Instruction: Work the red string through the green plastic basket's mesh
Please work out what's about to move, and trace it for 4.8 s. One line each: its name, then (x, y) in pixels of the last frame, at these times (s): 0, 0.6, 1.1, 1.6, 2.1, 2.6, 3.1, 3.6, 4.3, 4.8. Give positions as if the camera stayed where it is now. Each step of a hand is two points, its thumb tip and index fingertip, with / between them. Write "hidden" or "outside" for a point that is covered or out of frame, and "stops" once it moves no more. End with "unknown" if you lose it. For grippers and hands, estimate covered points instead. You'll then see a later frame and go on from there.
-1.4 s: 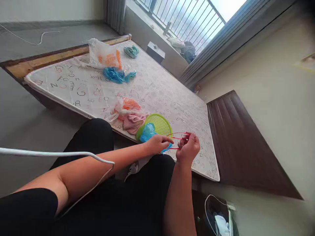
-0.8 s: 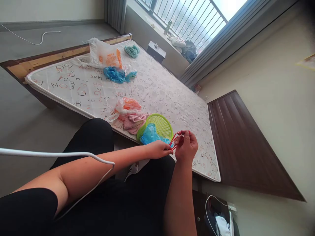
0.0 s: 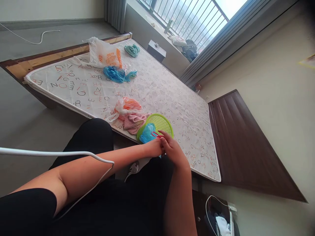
red string: (157, 135) (163, 127) (158, 127) (160, 130) (161, 132) (162, 133) (160, 133) (159, 131) (151, 127) (154, 129)
left hand: (166, 149)/(164, 154) (167, 134)/(167, 139) (165, 132)/(165, 135) (168, 131)/(166, 133) (168, 133)/(166, 136) (170, 135)/(169, 137) (163, 133)/(165, 134) (163, 133)/(164, 133) (161, 130)/(162, 129) (162, 130)/(164, 129)
right hand: (162, 137)/(158, 131) (170, 136)/(168, 140) (161, 142)/(162, 144) (162, 136)/(161, 132) (165, 135)/(163, 134) (165, 136)/(162, 137) (164, 135)/(163, 137) (164, 135)/(162, 137) (158, 134)/(156, 135) (162, 132)/(160, 133)

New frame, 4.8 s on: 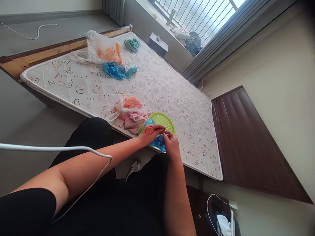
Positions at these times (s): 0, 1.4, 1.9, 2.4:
red string: (155, 130) (162, 136) (163, 132) (162, 132)
left hand: (164, 130)/(165, 129) (160, 130)/(161, 133) (149, 122)/(149, 127) (151, 131)/(150, 131)
right hand: (163, 133)/(162, 133) (180, 134)/(184, 128) (185, 140)/(184, 136) (166, 142)/(172, 133)

